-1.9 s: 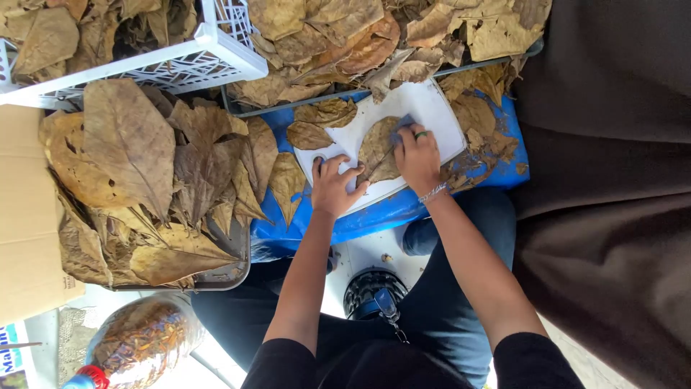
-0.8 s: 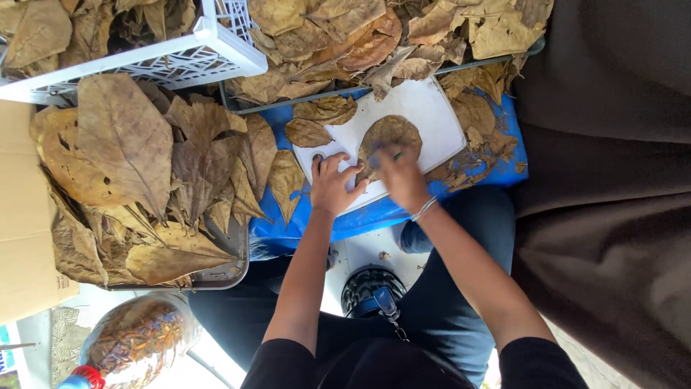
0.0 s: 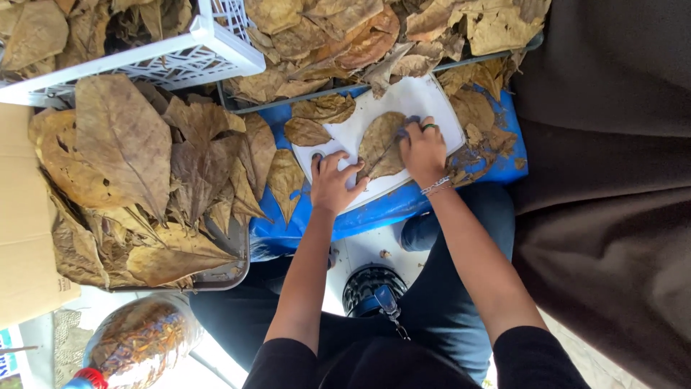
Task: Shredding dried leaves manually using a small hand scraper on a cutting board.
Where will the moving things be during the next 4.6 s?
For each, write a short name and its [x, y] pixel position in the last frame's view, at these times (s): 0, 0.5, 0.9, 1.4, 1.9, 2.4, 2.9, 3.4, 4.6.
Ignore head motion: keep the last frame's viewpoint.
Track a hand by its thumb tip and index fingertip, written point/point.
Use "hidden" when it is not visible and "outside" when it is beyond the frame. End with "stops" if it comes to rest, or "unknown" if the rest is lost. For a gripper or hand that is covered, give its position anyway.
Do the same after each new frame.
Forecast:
small blue-grey cloth: [408, 125] [407, 125] [385, 132] [391, 122] [404, 122] [406, 116] [407, 108] [419, 192] [419, 182]
rounded veined dried leaf: [384, 144] [385, 144] [386, 144] [384, 145] [386, 144] [386, 146] [386, 146] [390, 146] [351, 141]
left hand: [365, 179]/[360, 169] [366, 179]/[360, 169] [365, 179]/[362, 168] [365, 178]/[356, 172] [366, 176]/[356, 171] [366, 176]/[356, 171] [365, 176]/[356, 172] [364, 176]/[355, 167] [351, 194]/[345, 196]
right hand: [404, 138]/[408, 131] [404, 138]/[407, 134] [387, 145]/[387, 140] [389, 134]/[391, 127] [398, 134]/[401, 128] [401, 129]/[405, 121] [401, 121]/[400, 115] [427, 183]/[420, 183] [427, 175]/[422, 166]

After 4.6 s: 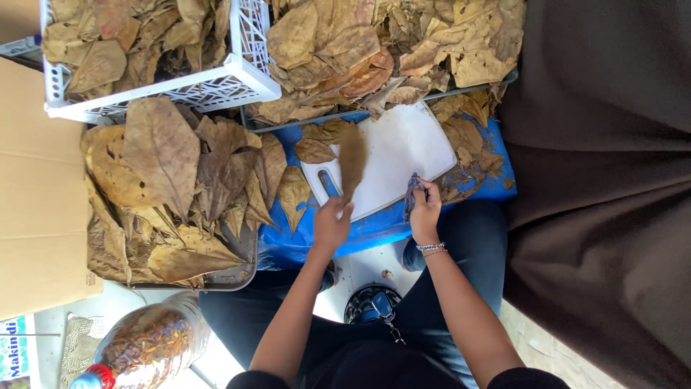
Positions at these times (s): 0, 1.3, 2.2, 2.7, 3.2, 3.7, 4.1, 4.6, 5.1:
small blue-grey cloth: [412, 193] [401, 197] [405, 187] [407, 184] [415, 184] [424, 190] [417, 191] [419, 190] [359, 196]
rounded veined dried leaf: [352, 158] [157, 148] stops
teardrop-shaped brown dried leaf: hidden hidden hidden hidden outside [383, 107] [377, 185] [392, 173] [384, 169]
left hand: [352, 204]/[347, 206] [289, 107]/[271, 101] [337, 17]/outside [342, 14]/[331, 11] outside [347, 107]/[328, 108] [370, 203]/[360, 204] [386, 210]/[388, 222] [356, 201]/[353, 197]
right hand: [419, 187]/[415, 179] [406, 191]/[400, 182] [405, 187]/[403, 176] [408, 185]/[406, 174] [419, 182]/[417, 172] [431, 186]/[428, 179] [424, 185]/[420, 179] [425, 183]/[421, 177] [363, 202]/[356, 192]

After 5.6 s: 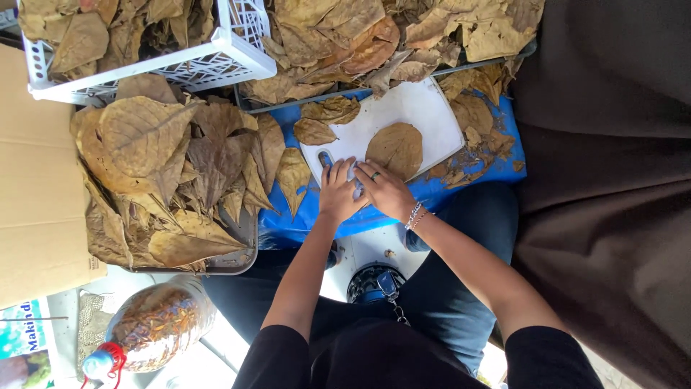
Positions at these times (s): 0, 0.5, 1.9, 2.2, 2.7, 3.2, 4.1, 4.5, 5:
small blue-grey cloth: [356, 178] [365, 170] [398, 121] [375, 146] [374, 139] [374, 141] [372, 152] stops
teardrop-shaped brown dried leaf: [393, 152] [395, 152] [387, 149] [392, 141] [395, 141] [395, 141] [396, 140] stops
left hand: [365, 186]/[361, 178] [372, 186]/[361, 174] [375, 181]/[361, 177] stops
right hand: [364, 181]/[352, 167] [368, 171]/[363, 160] [393, 136]/[389, 125] [377, 153]/[373, 143] [371, 148]/[363, 138] [377, 152]/[368, 143] [375, 166]/[364, 156] [383, 161]/[373, 149] [381, 169]/[372, 158]

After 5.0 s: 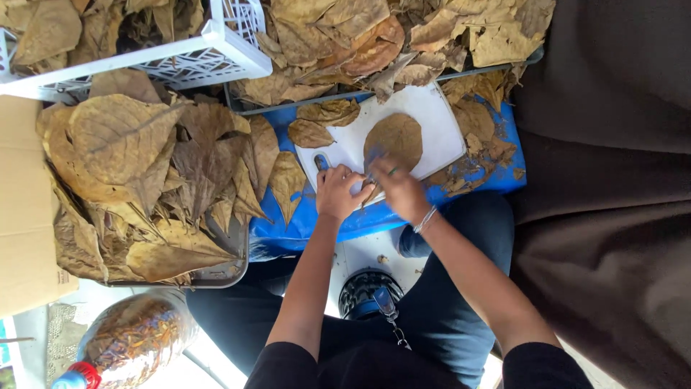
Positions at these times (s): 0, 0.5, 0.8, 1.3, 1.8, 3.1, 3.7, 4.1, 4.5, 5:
small blue-grey cloth: [374, 161] [372, 169] [393, 137] [384, 127] [385, 137] [389, 136] [398, 132] [395, 145] [373, 157] [368, 145]
teardrop-shaped brown dried leaf: [392, 145] [392, 148] [390, 148] [388, 149] [391, 149] [396, 142] [398, 143] [391, 137] [390, 135] [385, 131]
right hand: [379, 179]/[370, 167] [380, 180]/[372, 168] [392, 157]/[385, 142] [390, 146]/[377, 138] [389, 154]/[377, 142] [388, 152]/[381, 137] [394, 144]/[392, 134] [391, 155]/[389, 146] [373, 169]/[367, 161] [368, 164]/[361, 155]

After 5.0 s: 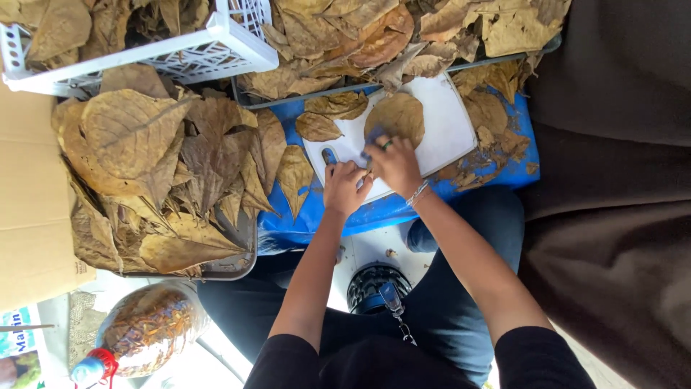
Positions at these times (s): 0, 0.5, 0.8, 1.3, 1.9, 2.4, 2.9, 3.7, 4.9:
small blue-grey cloth: [376, 138] [437, 148] [426, 159] [455, 146] [409, 154] [376, 142] [377, 145] [379, 138] [376, 129]
teardrop-shaped brown dried leaf: [393, 124] [394, 132] [392, 126] [391, 120] [397, 143] stops
right hand: [376, 158]/[368, 149] [450, 136]/[444, 141] [468, 155]/[433, 145] [458, 153]/[459, 132] [394, 166]/[404, 140] [376, 170]/[371, 154] [382, 161]/[374, 148] [384, 154]/[375, 145] [388, 145]/[383, 140]

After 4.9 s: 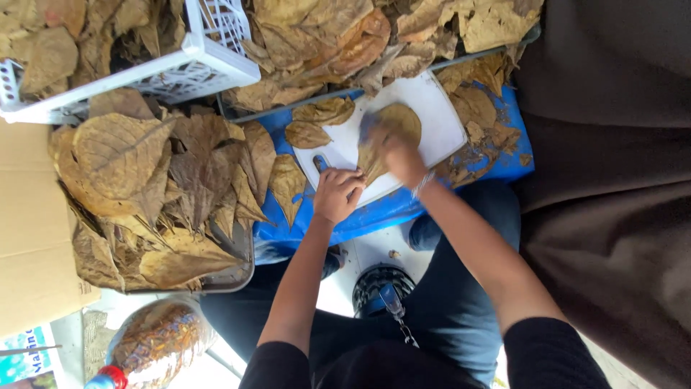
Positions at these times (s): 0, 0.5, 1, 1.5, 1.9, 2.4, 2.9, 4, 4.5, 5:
small blue-grey cloth: [369, 126] [368, 128] [382, 122] [383, 131] [367, 152] [371, 147] [365, 151] [402, 112] [402, 112] [382, 117]
right hand: [383, 141]/[378, 136] [377, 137]/[369, 130] [394, 138]/[389, 126] [394, 146]/[386, 134] [378, 165]/[370, 156] [380, 161]/[374, 149] [375, 166]/[362, 157] [401, 132]/[395, 120] [400, 135]/[393, 121] [379, 152]/[367, 136]

